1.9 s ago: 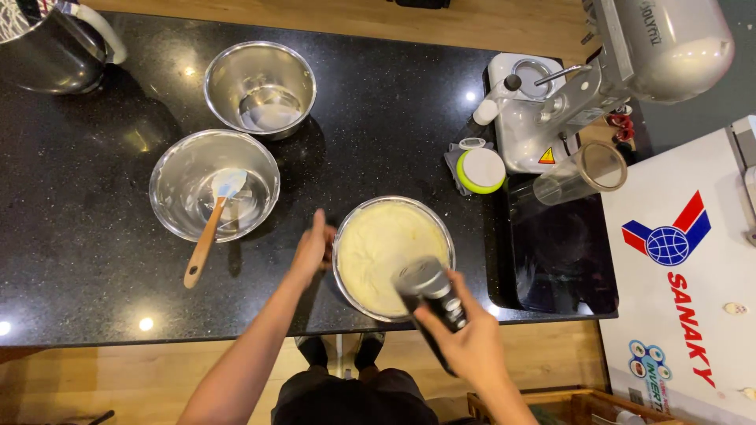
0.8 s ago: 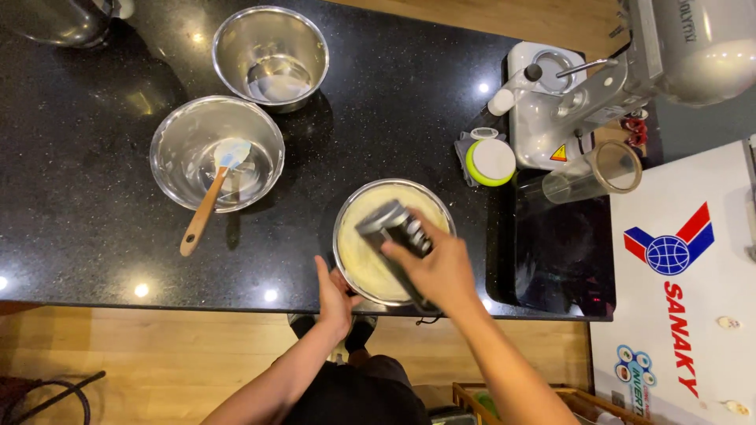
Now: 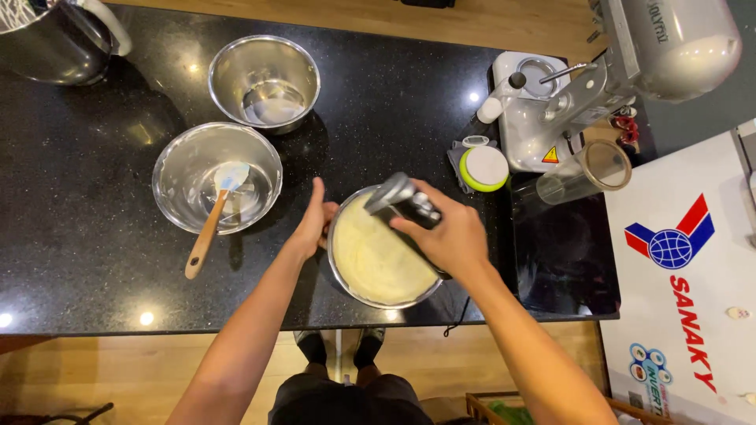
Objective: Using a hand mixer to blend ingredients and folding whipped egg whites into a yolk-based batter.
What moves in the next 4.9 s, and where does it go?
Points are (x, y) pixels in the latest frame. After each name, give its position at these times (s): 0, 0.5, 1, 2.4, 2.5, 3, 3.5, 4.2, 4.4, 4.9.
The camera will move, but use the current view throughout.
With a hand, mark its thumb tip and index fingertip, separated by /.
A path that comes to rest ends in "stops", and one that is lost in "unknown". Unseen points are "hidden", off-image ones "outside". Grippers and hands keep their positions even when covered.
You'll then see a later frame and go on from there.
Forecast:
black and silver hand mixer: (408, 216) (393, 299) (429, 283) (433, 259) (437, 289) (407, 217) (422, 311) (399, 303) (372, 235) (447, 293)
left hand: (318, 181)/(337, 220) (292, 253)/(340, 263) (299, 207)/(323, 235) (305, 252)/(341, 269) (301, 231)/(332, 252) (310, 195)/(339, 226) (293, 251)/(338, 266) (327, 201)/(345, 232) (325, 181)/(343, 218) (286, 233)/(321, 258)
right hand: (391, 229)/(409, 183) (379, 308)/(407, 258) (413, 286)/(434, 246) (417, 268)/(442, 225) (422, 299)/(446, 255) (390, 230)/(410, 187) (412, 323)/(435, 275) (388, 310)/(411, 261) (359, 248)/(373, 199) (434, 301)/(456, 257)

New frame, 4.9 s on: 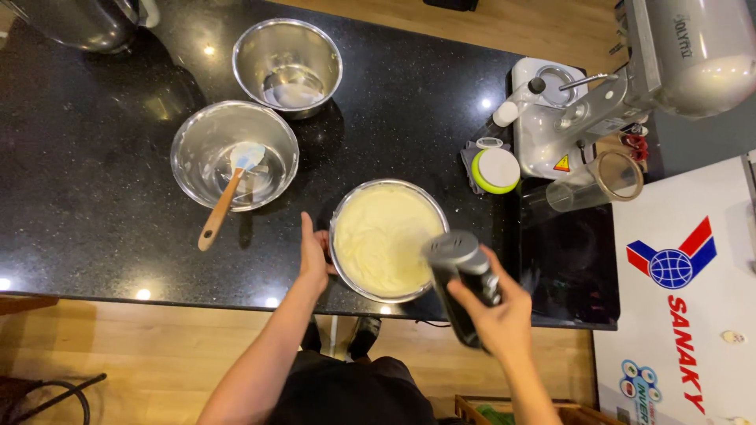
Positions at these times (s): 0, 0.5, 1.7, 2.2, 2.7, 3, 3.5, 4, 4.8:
black and silver hand mixer: (463, 281) (428, 239) (444, 287) (406, 239) (427, 290) (371, 218) (446, 276) (421, 234) (429, 203)
left hand: (304, 214)/(335, 242) (319, 258)/(361, 271) (299, 212)/(340, 237) (307, 213)/(332, 241) (327, 185)/(339, 210) (324, 170)/(348, 205) (281, 218)/(322, 242) (322, 257)/(363, 268) (311, 164)/(342, 206)
right hand: (450, 288)/(475, 247) (411, 244)/(431, 209) (431, 293)/(452, 251) (395, 241)/(417, 206) (412, 293)/(437, 252) (351, 231)/(375, 189) (431, 280)/(454, 238) (406, 234)/(422, 211) (414, 204)/(438, 168)

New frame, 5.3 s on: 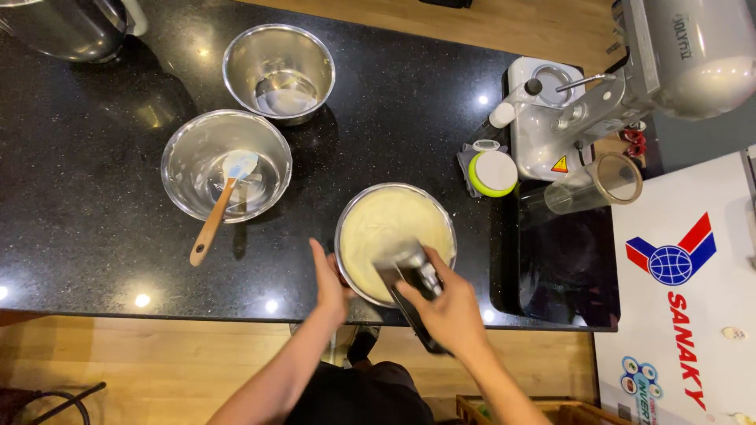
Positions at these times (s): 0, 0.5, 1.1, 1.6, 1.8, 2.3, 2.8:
black and silver hand mixer: (413, 287) (437, 293) (458, 251) (412, 259) (439, 269) (418, 277) (449, 284)
steel bowl of yellow batter: (395, 244) (403, 250) (389, 246) (398, 255) (403, 263) stops
left hand: (311, 241)/(354, 256) (336, 188)/(355, 211) (298, 211)/(336, 239) (323, 246)/(347, 268) (334, 235)/(327, 236) (413, 235)/(417, 230) (448, 228)/(449, 226)
right hand: (400, 287)/(427, 247) (422, 295)/(447, 250) (445, 257)/(469, 215) (403, 265)/(426, 225) (429, 271)/(455, 231) (410, 277)/(425, 236) (452, 288)/(460, 268)

